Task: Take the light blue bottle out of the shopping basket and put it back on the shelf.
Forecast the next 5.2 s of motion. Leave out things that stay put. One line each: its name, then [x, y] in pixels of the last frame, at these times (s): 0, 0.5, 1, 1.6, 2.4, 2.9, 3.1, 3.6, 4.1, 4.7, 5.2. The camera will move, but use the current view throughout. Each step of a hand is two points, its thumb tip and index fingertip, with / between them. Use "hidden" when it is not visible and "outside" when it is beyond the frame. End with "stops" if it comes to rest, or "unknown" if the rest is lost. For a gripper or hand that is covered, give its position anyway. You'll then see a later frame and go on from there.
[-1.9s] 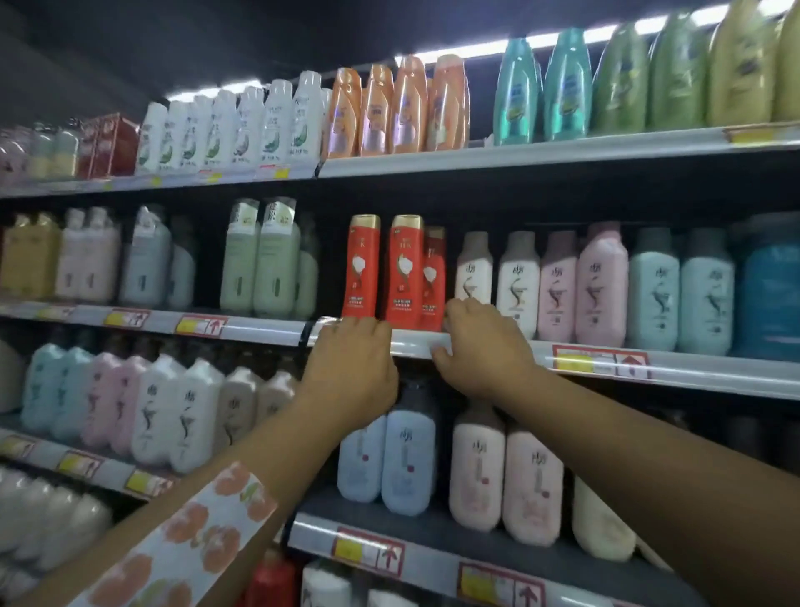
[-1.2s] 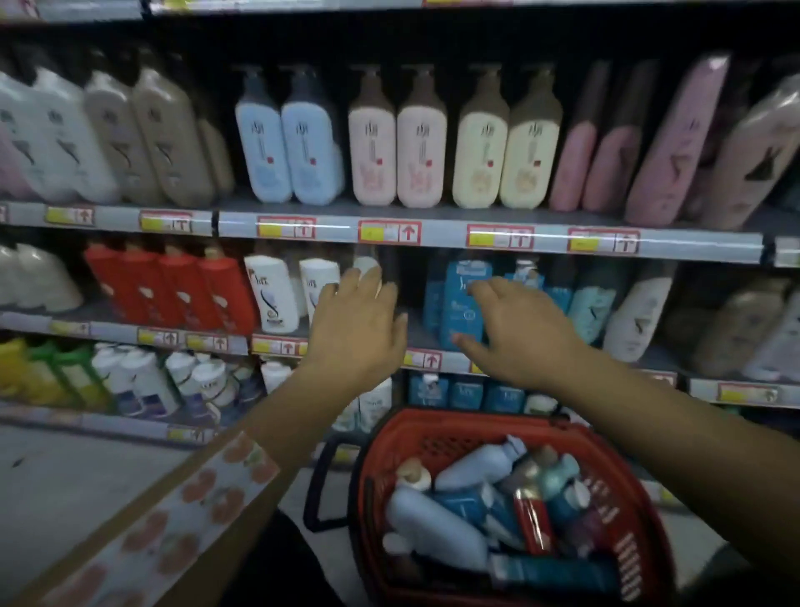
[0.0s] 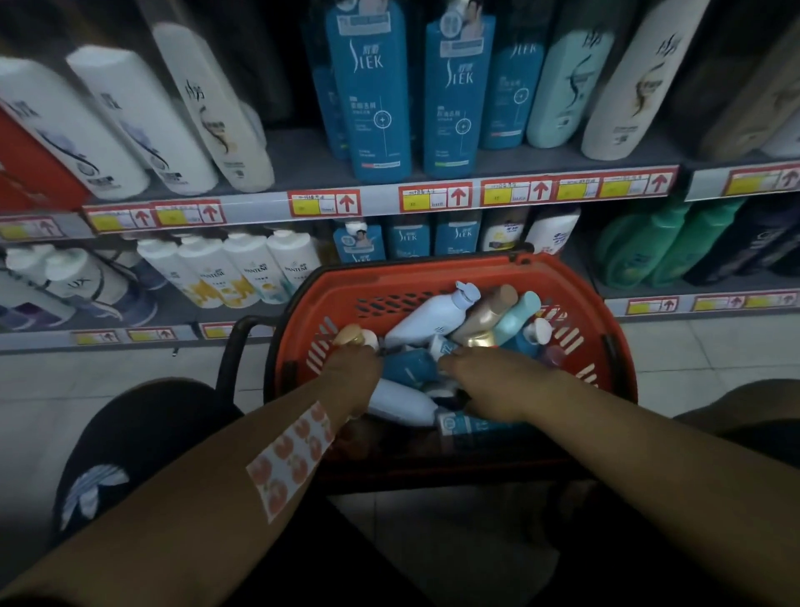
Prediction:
light blue pump bottle: [400, 403] [408, 373] [388, 318] [428, 353] [437, 348] [345, 226] [262, 56] hidden hidden outside outside
left hand: [357, 402]/[366, 375] [385, 383]/[381, 344] [342, 259]/[337, 253] [400, 357]/[414, 398] [417, 333]/[443, 398] [287, 203]/[387, 246] [192, 40]/[344, 135] unknown
right hand: [460, 401]/[441, 367] [461, 422]/[450, 376] [433, 379]/[439, 361] [467, 278]/[445, 284] [437, 271]/[432, 250] [267, 58]/[265, 32] unknown

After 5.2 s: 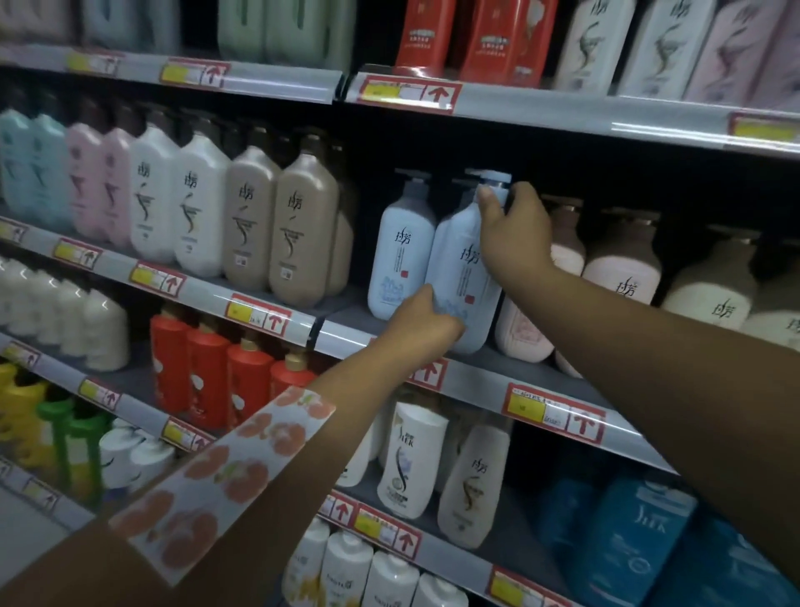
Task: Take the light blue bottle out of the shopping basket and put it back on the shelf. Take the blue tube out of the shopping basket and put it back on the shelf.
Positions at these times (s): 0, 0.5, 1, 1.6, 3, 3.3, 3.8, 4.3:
left hand: [456, 328]/[453, 299] [434, 336]/[446, 297] outside/[545, 555] outside outside outside outside outside
right hand: [487, 184]/[492, 205] [488, 196]/[497, 215] outside outside outside outside outside outside

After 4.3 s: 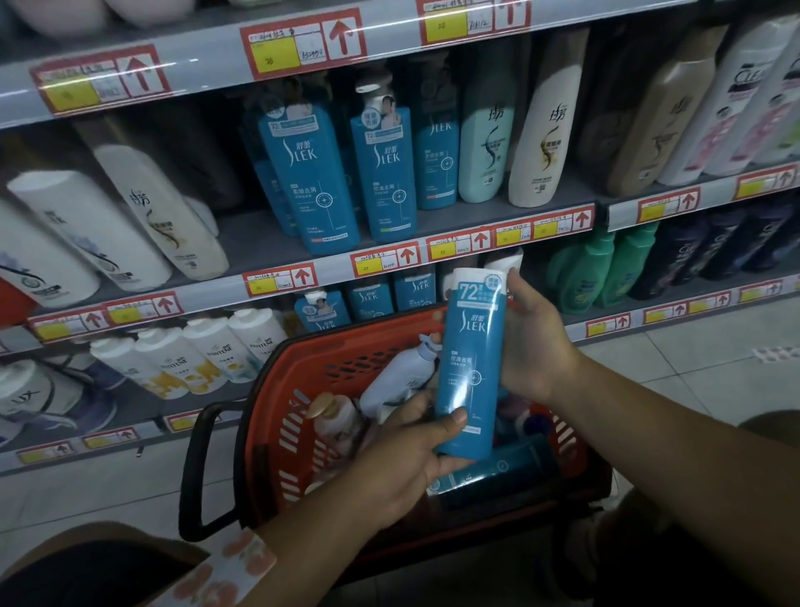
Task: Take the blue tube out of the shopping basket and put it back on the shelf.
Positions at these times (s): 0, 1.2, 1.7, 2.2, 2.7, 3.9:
blue white-capped tube bottle: [471, 363] [440, 278] [440, 224] [314, 79] outside outside
left hand: [468, 417]/[469, 397] [414, 345]/[430, 335] [412, 280]/[431, 270] [142, 64]/[202, 68] unknown
right hand: [506, 264]/[447, 298] [460, 172]/[417, 205] [460, 73]/[413, 127] outside unknown

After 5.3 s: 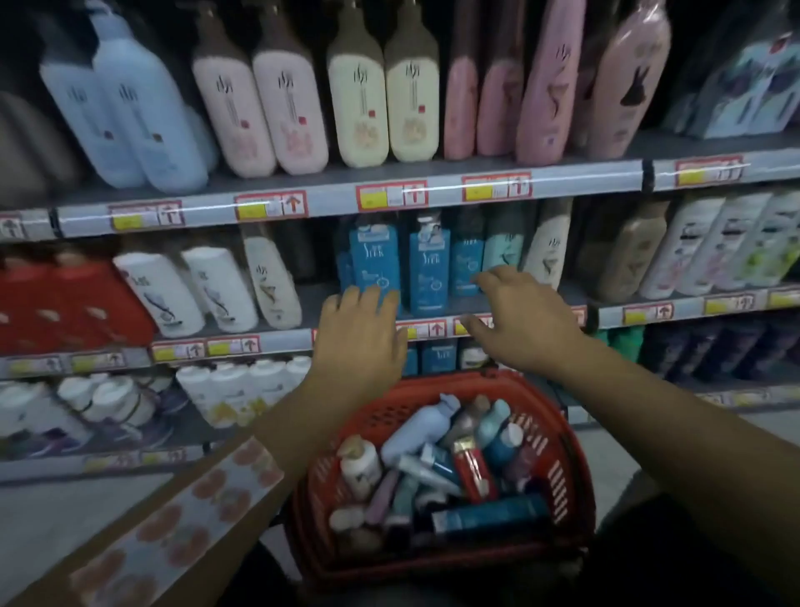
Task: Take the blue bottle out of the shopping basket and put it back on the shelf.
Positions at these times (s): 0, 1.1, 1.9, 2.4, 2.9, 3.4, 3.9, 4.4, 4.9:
blue white-capped bottle: [491, 514] [460, 516] [458, 450] [452, 436] [436, 408] [424, 271] outside outside outside
left hand: [402, 327]/[389, 293] [458, 524]/[453, 519] [428, 433]/[427, 432] [426, 389]/[435, 392] [417, 359]/[422, 356] [408, 194]/[416, 197] outside outside outside
right hand: [462, 314]/[474, 274] [471, 521]/[466, 520] [491, 481]/[485, 466] [461, 492]/[447, 472] [439, 468]/[443, 410] [423, 354]/[443, 247] [392, 146]/outside outside outside

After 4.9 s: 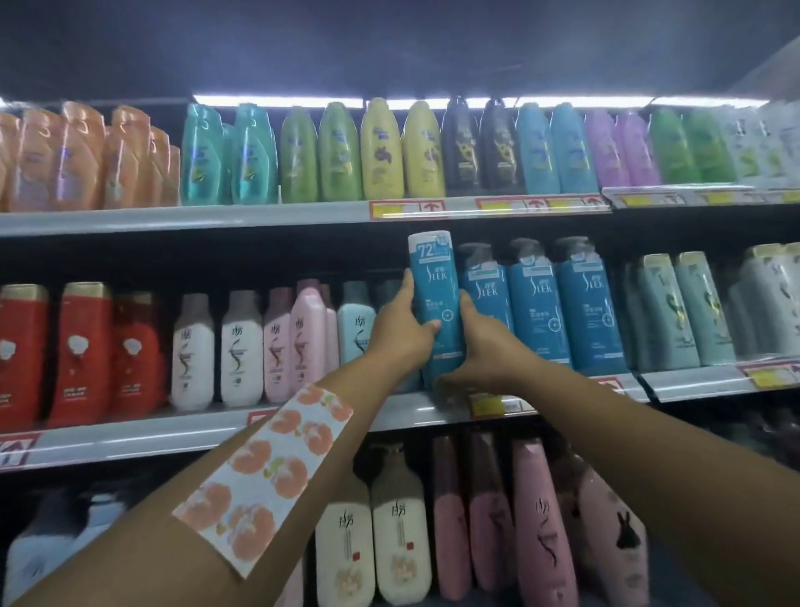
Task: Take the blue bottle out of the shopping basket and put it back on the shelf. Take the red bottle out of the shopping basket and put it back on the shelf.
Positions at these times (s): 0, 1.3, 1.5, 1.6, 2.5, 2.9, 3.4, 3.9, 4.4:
left hand: [438, 322]/[407, 265] [443, 358]/[423, 303] [447, 365]/[427, 310] [447, 364]/[440, 322] outside outside outside outside outside
right hand: [435, 382]/[452, 289] [443, 370]/[470, 312] [448, 369]/[473, 313] [453, 369]/[470, 316] outside outside outside unknown

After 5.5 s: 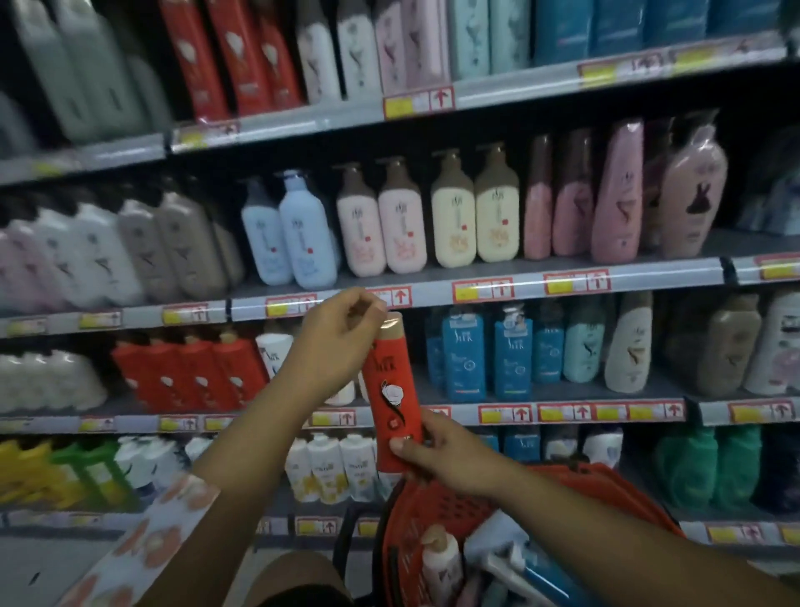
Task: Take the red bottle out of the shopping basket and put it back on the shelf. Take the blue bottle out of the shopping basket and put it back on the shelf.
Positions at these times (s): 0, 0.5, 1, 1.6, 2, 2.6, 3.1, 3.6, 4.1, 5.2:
red bottle with gold cap: [392, 394] [292, 224] [273, 90] [292, 16] [291, 51] [284, 51] [283, 70] [283, 70] hidden hidden
blue shampoo bottle: [550, 578] [550, 578] [550, 578] [550, 578] [550, 578] [550, 578] [550, 578] [550, 578] [550, 578] [569, 568]
left hand: [381, 301]/[385, 316] [260, 123]/[264, 101] [257, 70]/outside [299, 82]/[278, 25] [304, 110]/[277, 55] [294, 125]/[274, 76] [326, 216]/[322, 175] [400, 389]/[388, 376] [461, 546]/[455, 526] [527, 573]/[528, 549]
right hand: [389, 438]/[385, 422] [282, 263]/[287, 254] [258, 119]/[261, 105] [270, 52]/[278, 46] [278, 87]/[291, 79] [283, 90]/[290, 69] [352, 214]/[337, 178] [470, 385]/[468, 337] [566, 520]/[557, 490] [608, 571]/[597, 554]

